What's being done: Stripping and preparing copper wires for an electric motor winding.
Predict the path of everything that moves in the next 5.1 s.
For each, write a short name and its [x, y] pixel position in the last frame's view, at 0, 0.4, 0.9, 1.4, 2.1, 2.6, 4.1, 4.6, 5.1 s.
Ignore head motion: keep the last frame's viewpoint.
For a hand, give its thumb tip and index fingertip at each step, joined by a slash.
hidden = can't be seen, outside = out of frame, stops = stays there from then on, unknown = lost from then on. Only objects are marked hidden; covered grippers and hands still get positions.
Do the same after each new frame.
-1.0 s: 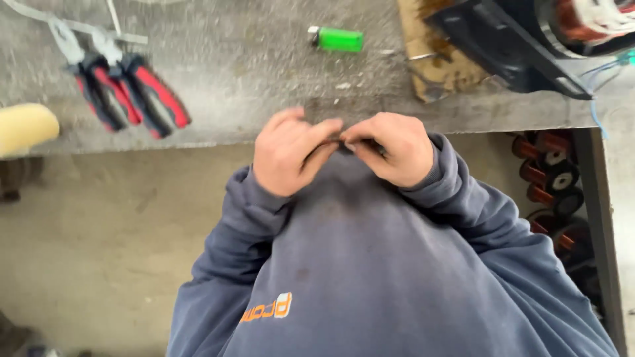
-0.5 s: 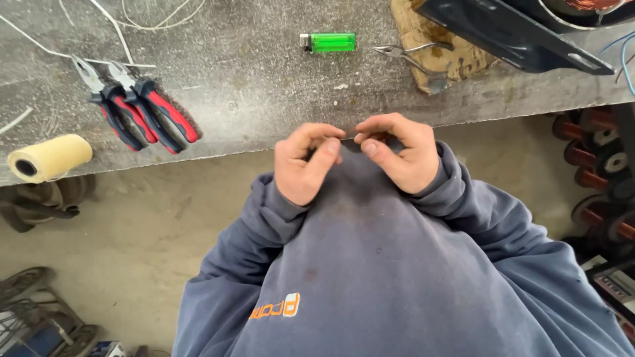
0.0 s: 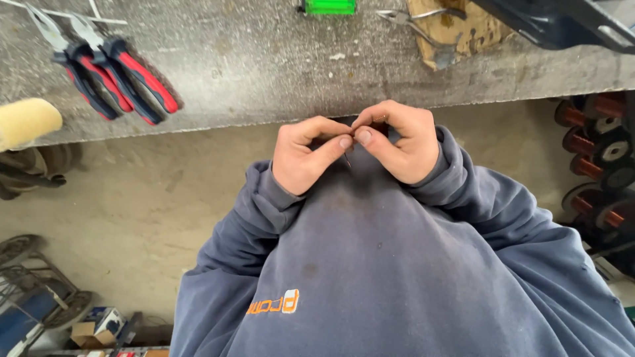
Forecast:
thin copper wire: [351, 134] [348, 131] [349, 122] [349, 120] [350, 116] [346, 120] [342, 131] [345, 132] [311, 136]
left hand: [346, 140]/[350, 133] [343, 139]/[347, 132] [340, 130]/[339, 122] [338, 123]/[339, 116] [335, 125]/[350, 120] [342, 131]/[344, 123] [327, 132]/[328, 124] [333, 135]/[335, 126] [310, 136]/[309, 129]
right hand: [363, 129]/[360, 122] [355, 129]/[354, 121] [358, 122]/[358, 115] [359, 122]/[359, 114] [360, 111]/[358, 102] [355, 116]/[355, 112] [359, 124]/[359, 116] [367, 120]/[364, 105] unknown

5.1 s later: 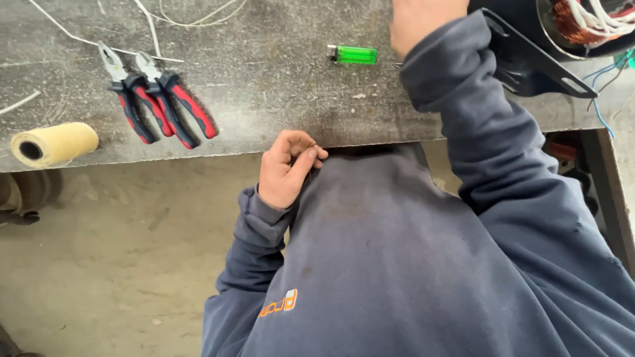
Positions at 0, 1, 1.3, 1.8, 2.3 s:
thin copper wire: [313, 150] [337, 135] [326, 150] [323, 140] [337, 131]
white string: hidden [403, 109] [406, 83] [362, 92] [356, 96]
left hand: [312, 150]/[311, 143] [332, 134]/[334, 126] [329, 145]/[330, 135] [322, 147]/[323, 133] [334, 137]/[329, 129]

